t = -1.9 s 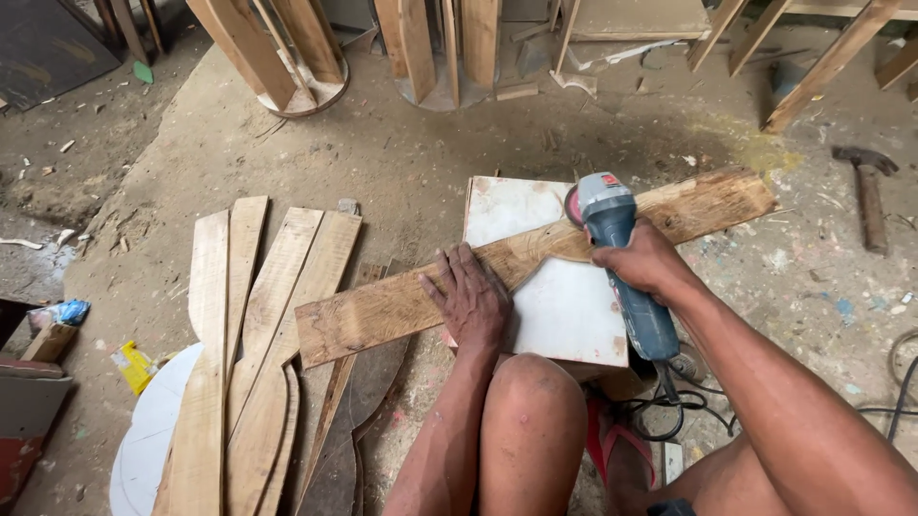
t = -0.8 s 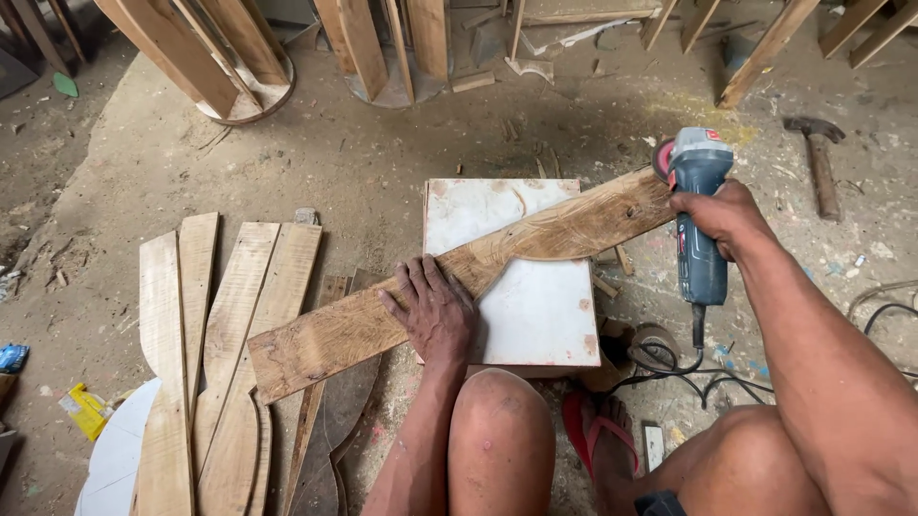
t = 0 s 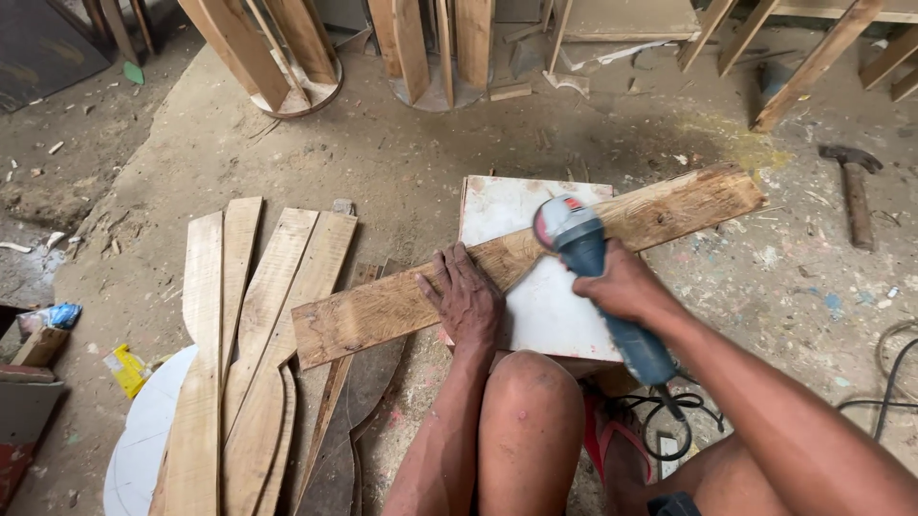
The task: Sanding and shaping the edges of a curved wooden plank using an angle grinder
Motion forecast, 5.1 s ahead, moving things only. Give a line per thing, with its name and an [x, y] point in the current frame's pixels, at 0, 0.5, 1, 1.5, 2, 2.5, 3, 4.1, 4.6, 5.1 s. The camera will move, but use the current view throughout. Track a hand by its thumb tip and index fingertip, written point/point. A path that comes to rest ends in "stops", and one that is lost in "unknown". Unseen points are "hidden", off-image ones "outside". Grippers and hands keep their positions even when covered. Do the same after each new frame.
blue angle grinder: [602, 287] [662, 266] [708, 255] [611, 289] [648, 279] [711, 268] [599, 301] [683, 292] [605, 297] [710, 265]
right hand: [567, 290]/[594, 267] [627, 264]/[657, 249] [672, 251]/[697, 243] [574, 288]/[604, 265] [603, 280]/[638, 259] [678, 263]/[701, 253] [563, 303]/[592, 277] [642, 289]/[677, 269] [574, 297]/[600, 273] [667, 260]/[709, 248]

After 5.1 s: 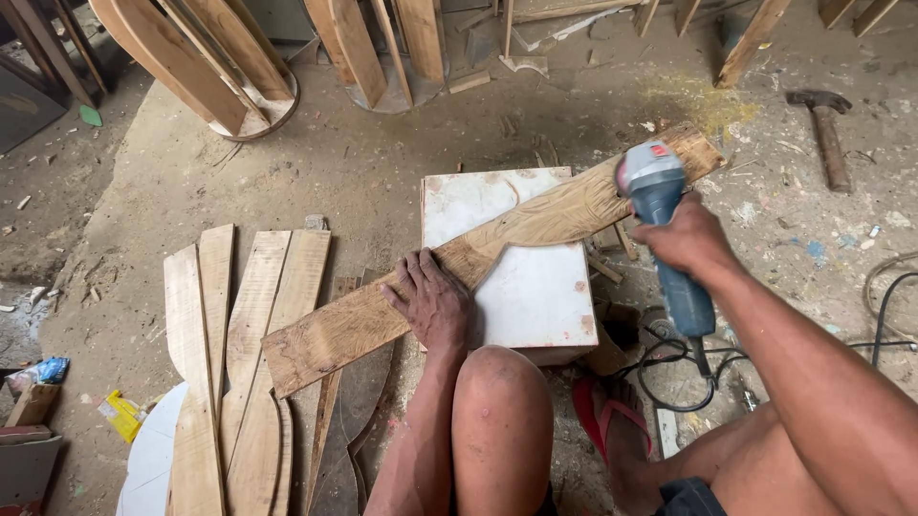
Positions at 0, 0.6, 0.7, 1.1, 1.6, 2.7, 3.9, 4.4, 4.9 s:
blue angle grinder: [668, 238] [591, 267] [571, 270] [590, 248] [584, 245] [638, 218] [674, 247] [600, 284] [692, 260]
right hand: [625, 238]/[666, 221] [551, 268]/[580, 243] [531, 272]/[558, 247] [552, 246]/[590, 224] [548, 252]/[588, 215] [600, 218]/[632, 199] [634, 245]/[669, 226] [569, 283]/[594, 255] [654, 252]/[690, 238]

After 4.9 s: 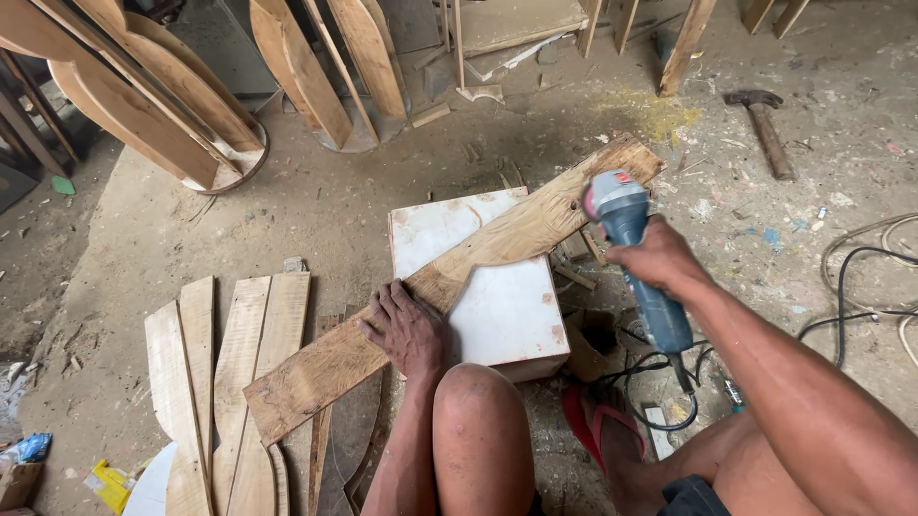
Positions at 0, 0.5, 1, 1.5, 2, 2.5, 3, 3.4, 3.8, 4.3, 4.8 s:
blue angle grinder: [640, 261] [628, 272] [583, 299] [648, 262] [579, 298] [643, 236] [703, 209] [731, 195] [709, 234] [659, 250] [656, 258]
curved wooden plank with a knot: [460, 267] [461, 267] [459, 267] [459, 264] [461, 267] [459, 268] [461, 273] [464, 267] [417, 319] [394, 333] [401, 337]
left hand: [416, 301]/[399, 285] [418, 298]/[400, 284] [415, 299]/[397, 285] [416, 299]/[399, 285] [417, 298]/[398, 286] [435, 291]/[402, 284] [442, 290]/[398, 282] [475, 271]/[459, 244] [439, 315]/[417, 294] [458, 301]/[433, 278] [481, 313]/[441, 279]
right hand: [605, 257]/[636, 241] [595, 273]/[625, 247] [546, 305]/[575, 278] [610, 259]/[649, 241] [541, 300]/[568, 270] [613, 239]/[641, 218] [683, 201]/[699, 196] [712, 191]/[723, 176] [687, 227]/[687, 215] [631, 247]/[658, 227] [620, 258]/[649, 233]

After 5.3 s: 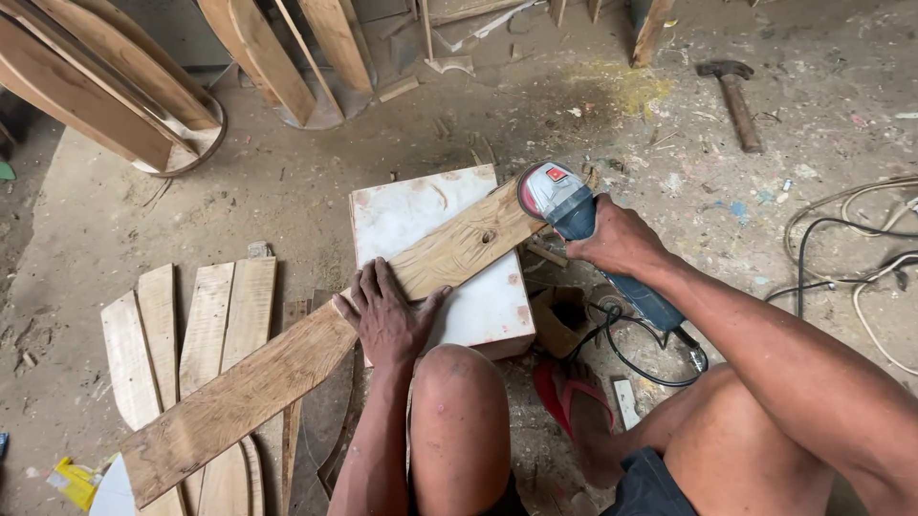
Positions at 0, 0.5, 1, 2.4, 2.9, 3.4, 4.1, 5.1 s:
blue angle grinder: [597, 244] [630, 234] [586, 270] [650, 229] [646, 231] [620, 224] [566, 228] [546, 226]
right hand: [562, 248]/[592, 217] [593, 235]/[621, 210] [550, 278]/[569, 249] [622, 225]/[645, 213] [615, 223]/[643, 218] [584, 223]/[614, 205] [524, 232]/[556, 208] [503, 229]/[530, 209]

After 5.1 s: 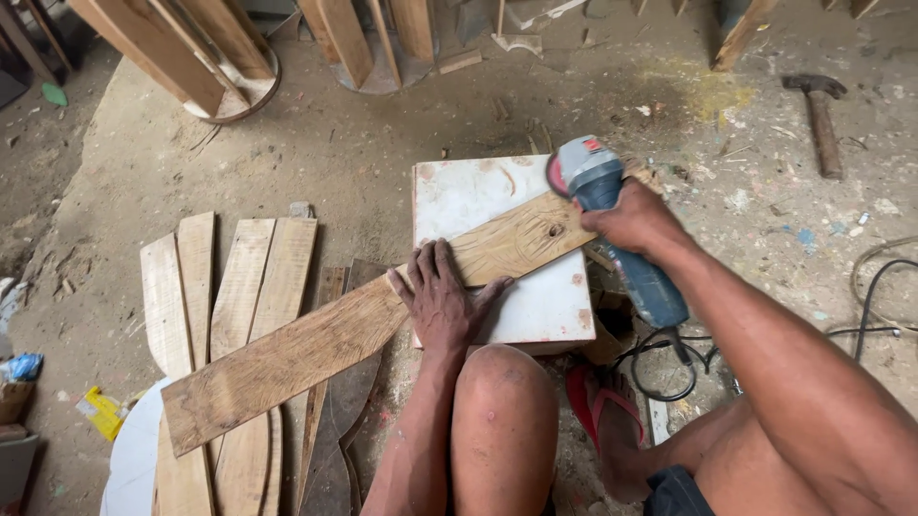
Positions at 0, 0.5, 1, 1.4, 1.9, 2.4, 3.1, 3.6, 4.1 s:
blue angle grinder: [621, 231] [672, 208] [677, 199] [650, 206] [706, 197] [696, 211] [688, 217] [699, 213] [706, 237]
right hand: [575, 229]/[604, 210] [626, 204]/[660, 193] [635, 196]/[662, 189] [613, 200]/[638, 188] [670, 190]/[694, 187] [653, 205]/[689, 191] [643, 210]/[676, 196] [660, 203]/[687, 196] [677, 226]/[699, 219]

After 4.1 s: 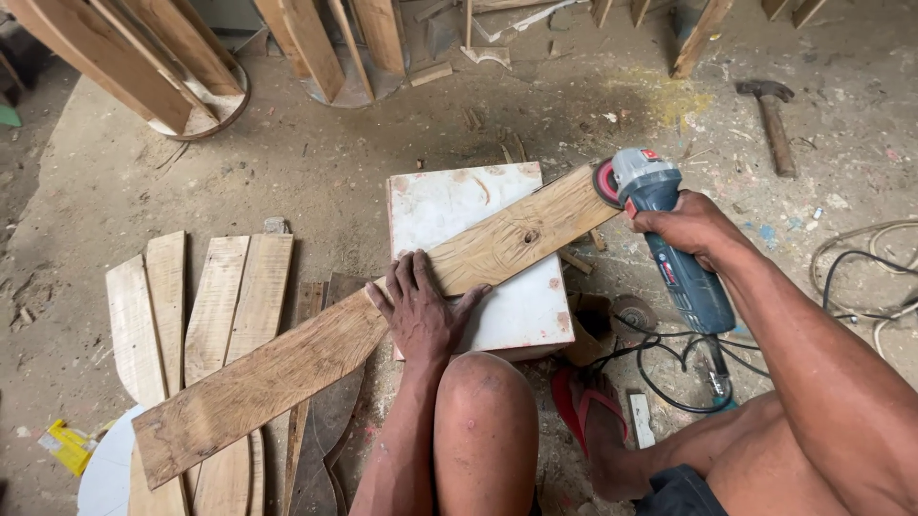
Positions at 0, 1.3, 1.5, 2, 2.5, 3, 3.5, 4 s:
blue angle grinder: [670, 238] [671, 240] [692, 257] [670, 246] [647, 220] [680, 237] [669, 267] [652, 249]
right hand: [642, 228]/[662, 221] [636, 235]/[647, 235] [656, 248]/[665, 241] [631, 243]/[639, 231] [619, 216]/[628, 209] [645, 233]/[653, 221] [640, 270]/[637, 248] [622, 259]/[623, 233]

